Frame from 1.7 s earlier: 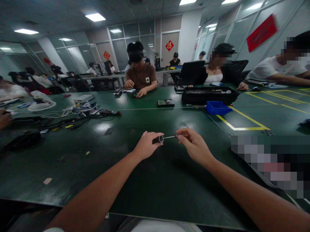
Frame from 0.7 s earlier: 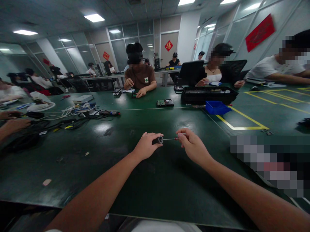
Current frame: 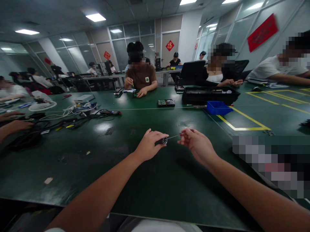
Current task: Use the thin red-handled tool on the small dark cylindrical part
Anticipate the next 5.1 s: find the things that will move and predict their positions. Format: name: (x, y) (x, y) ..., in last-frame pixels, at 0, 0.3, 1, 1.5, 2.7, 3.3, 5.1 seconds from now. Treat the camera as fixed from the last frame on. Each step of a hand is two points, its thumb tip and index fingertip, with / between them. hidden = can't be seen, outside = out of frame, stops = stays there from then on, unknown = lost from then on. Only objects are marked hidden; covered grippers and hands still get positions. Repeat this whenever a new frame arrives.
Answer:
small dark cylindrical part with silver rim: (162, 141) (161, 140) (162, 141) (160, 139) (158, 140) (112, 130) hidden
left hand: (165, 144)/(168, 136) (164, 144)/(167, 135) (165, 146)/(167, 136) (164, 144)/(165, 135) (165, 142)/(166, 138) (112, 125)/(113, 124) unknown
right hand: (185, 127)/(183, 132) (185, 127)/(183, 131) (183, 130)/(181, 133) (182, 132)/(181, 134) (183, 131)/(181, 132) (182, 132)/(180, 132) (179, 133)/(177, 134)

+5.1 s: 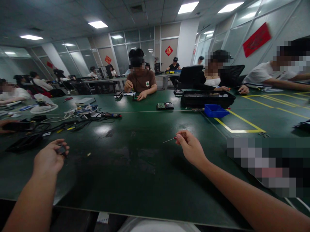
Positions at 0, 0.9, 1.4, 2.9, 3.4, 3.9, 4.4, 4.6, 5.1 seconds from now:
right hand: (178, 135)/(176, 136) (176, 136)/(174, 139) (181, 135)/(178, 134) (178, 137)/(175, 139) (183, 131)/(180, 133) (183, 130)/(180, 133) (180, 135)/(177, 135) stops

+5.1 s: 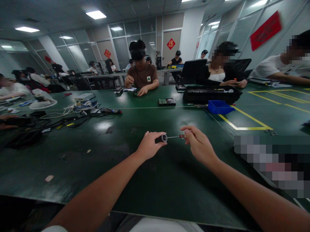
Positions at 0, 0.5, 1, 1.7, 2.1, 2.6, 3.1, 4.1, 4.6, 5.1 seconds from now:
right hand: (185, 130)/(180, 131) (186, 126)/(185, 130) (186, 128)/(183, 130) (184, 129)/(180, 134) (183, 131)/(178, 133) (188, 125)/(185, 131) (185, 129)/(182, 131) (184, 131)/(181, 133) (183, 131)/(179, 129) (184, 128)/(182, 131)

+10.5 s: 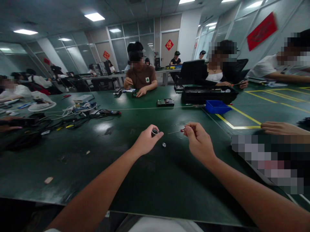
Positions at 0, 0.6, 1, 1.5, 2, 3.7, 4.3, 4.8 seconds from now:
small dark cylindrical part with silver rim: (155, 132) (158, 142) (144, 128) (106, 132) (48, 145) (35, 156) stops
left hand: (161, 133)/(159, 131) (164, 144)/(163, 143) (149, 127)/(149, 130) (109, 128)/(110, 130) (50, 143)/(50, 138) (37, 153)/(38, 147) stops
right hand: (187, 127)/(184, 128) (185, 128)/(183, 129) (185, 128)/(182, 129) (185, 128)/(182, 129) (184, 129)/(181, 130) (182, 130)/(179, 131) stops

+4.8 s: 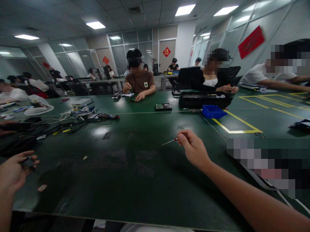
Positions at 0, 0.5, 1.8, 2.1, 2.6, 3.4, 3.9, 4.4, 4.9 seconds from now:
small dark cylindrical part with silver rim: (28, 162) hidden (157, 140) stops

